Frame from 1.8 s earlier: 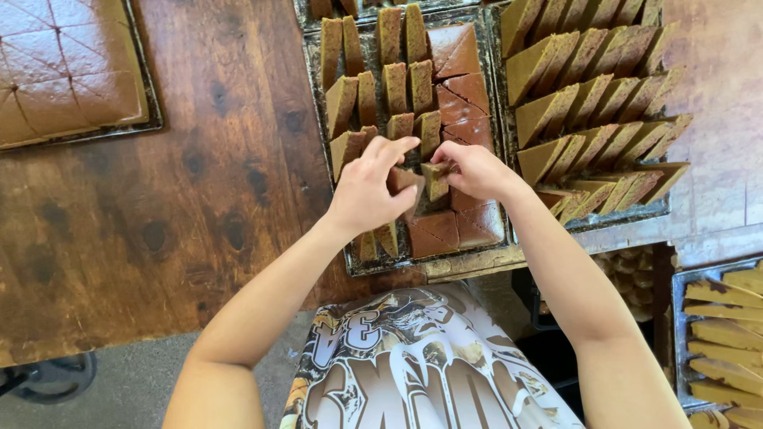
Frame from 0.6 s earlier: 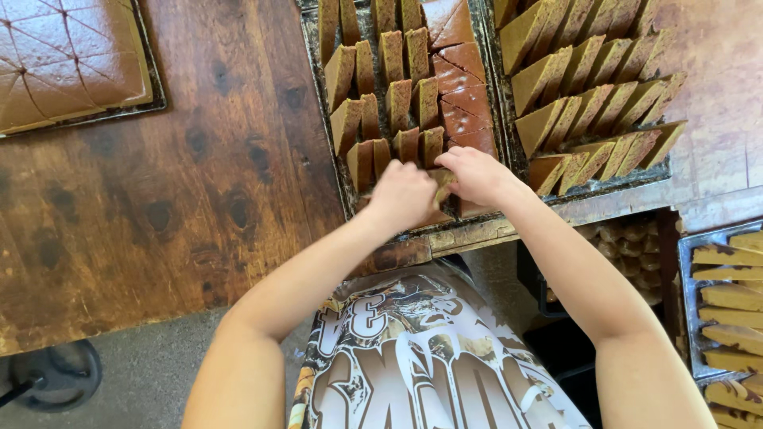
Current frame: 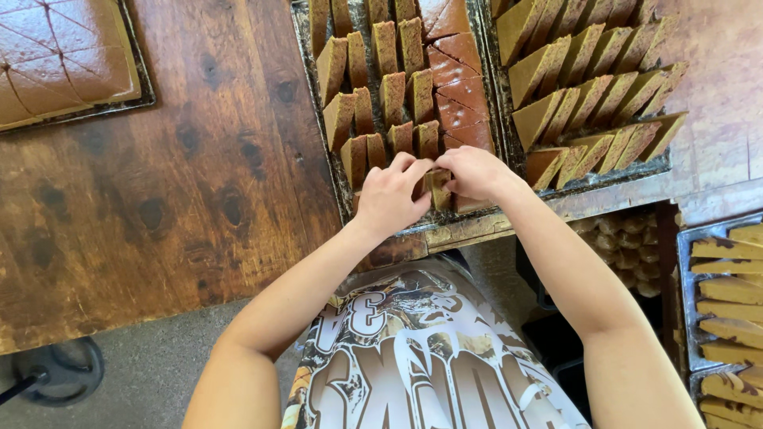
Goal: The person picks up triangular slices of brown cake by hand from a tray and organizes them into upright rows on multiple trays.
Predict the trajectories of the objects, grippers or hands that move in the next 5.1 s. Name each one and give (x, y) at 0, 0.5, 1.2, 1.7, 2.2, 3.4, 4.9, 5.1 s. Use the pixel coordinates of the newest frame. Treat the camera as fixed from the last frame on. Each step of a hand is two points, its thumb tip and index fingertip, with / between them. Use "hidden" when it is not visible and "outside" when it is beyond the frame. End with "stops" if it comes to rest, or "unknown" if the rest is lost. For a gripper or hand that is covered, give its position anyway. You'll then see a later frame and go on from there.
triangular brown cake slice: (440, 191) (433, 190) (442, 171) stops
triangular brown cake slice: (434, 11) (434, 11) (420, 28) (412, 9) (417, 8) outside stops
triangular brown cake slice: (454, 20) (454, 20) (448, 1) outside outside outside stops
triangular brown cake slice: (460, 48) (460, 48) (460, 48) (460, 48) (460, 48) (476, 34) outside outside
triangular brown cake slice: (445, 68) (445, 68) (445, 68) (445, 68) (445, 68) (488, 91) (471, 2) (471, 2)
triangular brown cake slice: (469, 92) (469, 92) (469, 92) (469, 92) (469, 92) (469, 92) (471, 138) (475, 131)
triangular brown cake slice: (452, 114) (452, 114) (452, 114) (452, 114) (452, 114) (452, 114) (503, 147) (501, 156)
left hand: (430, 197)/(429, 167) (413, 199)/(409, 182) (426, 20)/(424, 14) (412, 12)/(424, 1) (417, 30)/outside (465, 80)/(473, 47) (464, 154)/(460, 130) (456, 156)/(468, 128)
right hand: (451, 188)/(437, 170) (446, 192)/(435, 179) (425, 39)/(447, 28) (437, 63)/(457, 41) (441, 48)/(455, 21) (493, 116)/(504, 104) (506, 160)/(517, 154) (509, 169)/(512, 165)

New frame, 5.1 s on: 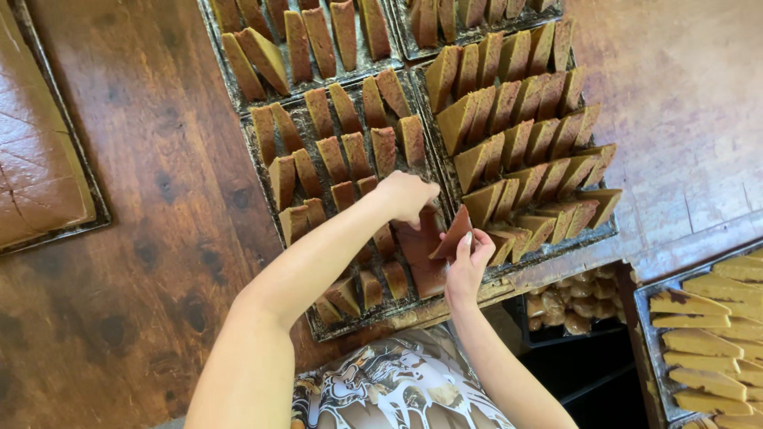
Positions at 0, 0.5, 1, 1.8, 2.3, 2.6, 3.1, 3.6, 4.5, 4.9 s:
triangular brown cake slice: (427, 212) (425, 173) (445, 171) stops
triangular brown cake slice: (454, 235) (463, 205) (395, 193) (424, 178) stops
triangular brown cake slice: (423, 243) (423, 243) (423, 243) (441, 237) (451, 209) (475, 230) stops
triangular brown cake slice: (416, 256) (416, 256) (416, 256) (461, 245) (465, 246) (474, 244) (421, 230) (446, 222) stops
triangular brown cake slice: (435, 272) (435, 272) (435, 272) (435, 272) (435, 272) (435, 272) (438, 251) (480, 238) (436, 243) (431, 225)
triangular brown cake slice: (427, 285) (427, 285) (427, 285) (427, 285) (427, 285) (427, 285) (427, 285) (435, 259) (450, 222) (452, 214)
left hand: (416, 230)/(425, 201) (424, 200)/(421, 150) (396, 194)/(395, 170) (435, 247)/(430, 220) (447, 204)/(441, 179) (444, 248)/(457, 192) (414, 211)/(407, 195) (438, 276)/(436, 248) (440, 251)/(440, 224) (430, 225)/(424, 208)
right hand: (468, 237)/(472, 231) (491, 205)/(478, 197) (417, 213)/(429, 204) (478, 245)/(478, 240) (477, 245)/(479, 240) (492, 225)/(477, 217) (425, 252)/(450, 239) (498, 232)/(506, 230) (449, 231)/(441, 226) (450, 229)/(459, 193)

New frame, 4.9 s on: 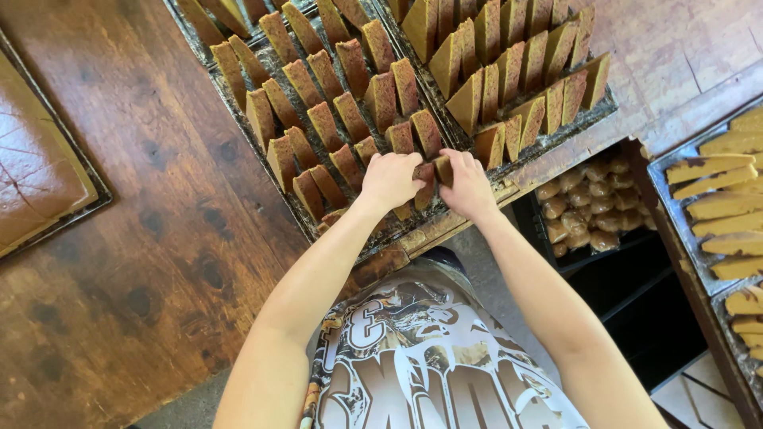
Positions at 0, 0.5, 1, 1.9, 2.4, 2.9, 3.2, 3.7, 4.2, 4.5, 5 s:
triangular brown cake slice: (423, 185) (448, 200) (448, 200) hidden hidden hidden hidden hidden hidden hidden hidden
triangular brown cake slice: (444, 170) (472, 186) (472, 186) hidden hidden hidden hidden hidden hidden hidden hidden
triangular brown cake slice: hidden hidden hidden hidden outside outside outside outside outside (40, 221) outside
triangular brown cake slice: hidden hidden hidden hidden outside outside outside outside outside (10, 201) (45, 192)
left hand: (423, 186)/(415, 170) (438, 195)/(430, 149) (326, 229)/(288, 189) (166, 371)/(123, 358) (46, 238)/(42, 235) (41, 195)/(49, 206) (87, 233)/(86, 240) (195, 325)/(179, 328) (134, 315)/(121, 300) (101, 216)/(90, 202) (87, 207)/(62, 200)
right hand: (445, 187)/(449, 148) (508, 255)/(519, 237) (494, 397)/(491, 393) (372, 351)/(366, 336) (246, 164)/(249, 154) (228, 126)/(239, 107) (246, 146)/(271, 120) (336, 243)/(364, 217) (280, 244)/(281, 227) (68, 194)/(61, 178) (54, 171)/(64, 163)

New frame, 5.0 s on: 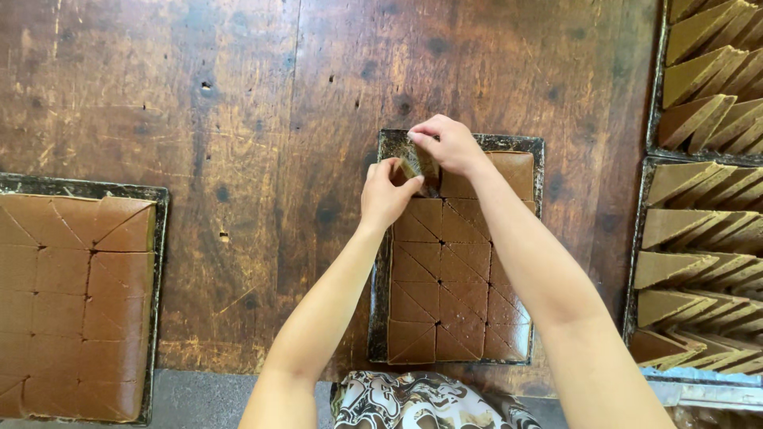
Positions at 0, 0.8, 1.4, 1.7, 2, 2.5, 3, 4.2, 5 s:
triangular brown cake slice: (408, 170) (412, 148) stops
triangular brown cake slice: (426, 161) (435, 156) (442, 154) stops
triangular brown cake slice: (408, 228) (408, 228) (408, 228) (408, 228) (403, 221) (411, 218) (406, 195) (412, 197) (415, 187)
triangular brown cake slice: (427, 213) (427, 213) (427, 213) (427, 213) (416, 207) (432, 191) stops
triangular brown cake slice: (407, 268) (407, 268) (407, 268) (407, 268) (407, 268) (407, 268) (407, 268) (407, 268) (418, 252)
triangular brown cake slice: (426, 255) (426, 255) (426, 255) (426, 255) (426, 255) (426, 255) (426, 255) (415, 243) (435, 230)
left hand: (419, 179)/(396, 159) (418, 176)/(403, 139) (414, 172)/(400, 132) (385, 200)/(385, 171) (399, 214)/(396, 203) (403, 214)/(394, 201) (393, 211)/(392, 180) (402, 212)/(384, 175) (410, 270)/(410, 248)
right hand: (413, 138)/(413, 133) (434, 147)/(436, 128) (426, 155)/(433, 122) (437, 159)/(447, 159) (406, 217)/(420, 201) (433, 195)/(434, 164) (428, 202)/(427, 175) (409, 258)/(422, 236) (446, 234)/(441, 216)

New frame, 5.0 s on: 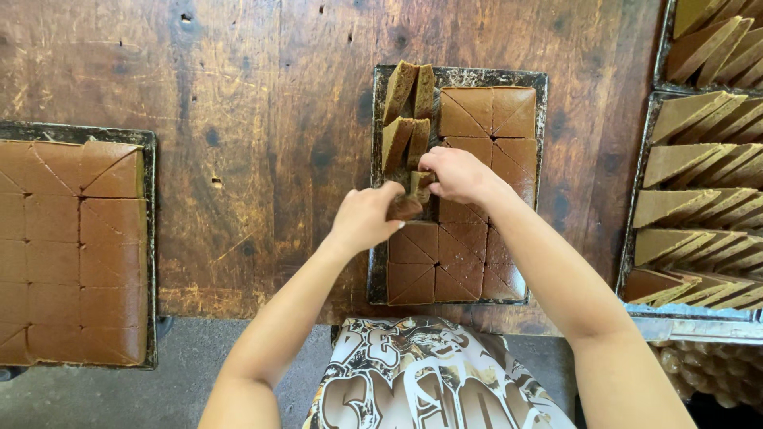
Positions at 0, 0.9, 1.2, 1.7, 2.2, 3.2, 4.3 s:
triangular brown cake slice: (403, 209) (397, 189) (396, 180) stops
triangular brown cake slice: (403, 250) (403, 250) (411, 246) (396, 236) (407, 218) (388, 210) (388, 210)
triangular brown cake slice: (423, 236) (406, 226) (425, 224) (422, 224) (416, 210) stops
triangular brown cake slice: (417, 291) (417, 291) (417, 291) (417, 291) (417, 291) (418, 271) (391, 278)
triangular brown cake slice: (403, 276) (403, 276) (403, 276) (403, 276) (404, 276) (456, 248) (409, 277)
left hand: (397, 228)/(395, 206) (399, 197)/(393, 157) (414, 258)/(406, 239) (396, 261)/(398, 223) (407, 228)/(401, 205) (407, 276)/(399, 250) (405, 249)/(409, 208)
right hand: (433, 190)/(427, 173) (405, 248)/(406, 221) (429, 233)/(424, 213) (426, 230)/(422, 203) (410, 280)/(411, 256) (460, 253)/(470, 227) (466, 203)/(462, 186)

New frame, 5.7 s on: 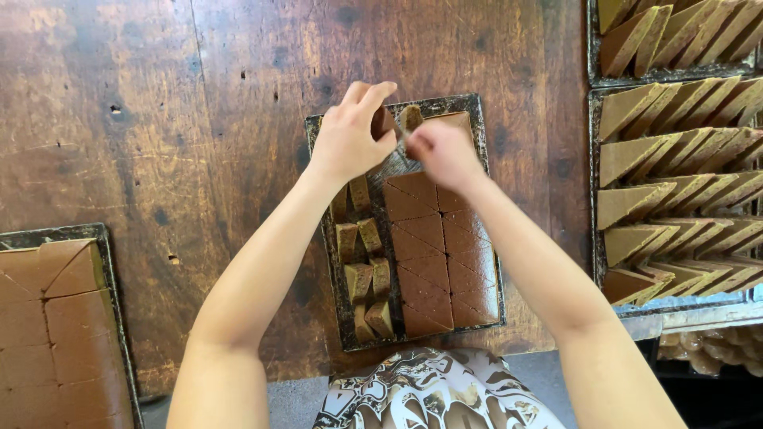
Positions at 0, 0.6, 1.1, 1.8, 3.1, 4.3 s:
triangular brown cake slice: (420, 185) (415, 176) (419, 161) (422, 175) stops
triangular brown cake slice: (401, 205) (401, 205) (412, 189) (391, 167) stops
triangular brown cake slice: (427, 228) (427, 228) (427, 228) (403, 212) (434, 219) (434, 219)
triangular brown cake slice: (409, 247) (409, 247) (409, 247) (409, 247) (405, 201) (395, 170)
triangular brown cake slice: (433, 268) (433, 268) (433, 268) (433, 268) (412, 247) (435, 216)
triangular brown cake slice: (415, 287) (415, 287) (415, 287) (415, 287) (415, 287) (413, 220)
left hand: (391, 136)/(391, 94) (394, 117)/(389, 103) (400, 210)/(403, 176) (395, 175)/(389, 153) (409, 211)/(402, 187) (420, 219)/(411, 204)
right hand: (408, 141)/(416, 143) (413, 178)/(414, 169) (420, 160)/(418, 135) (409, 231)/(402, 202) (413, 267)/(406, 239) (413, 279)/(415, 250)

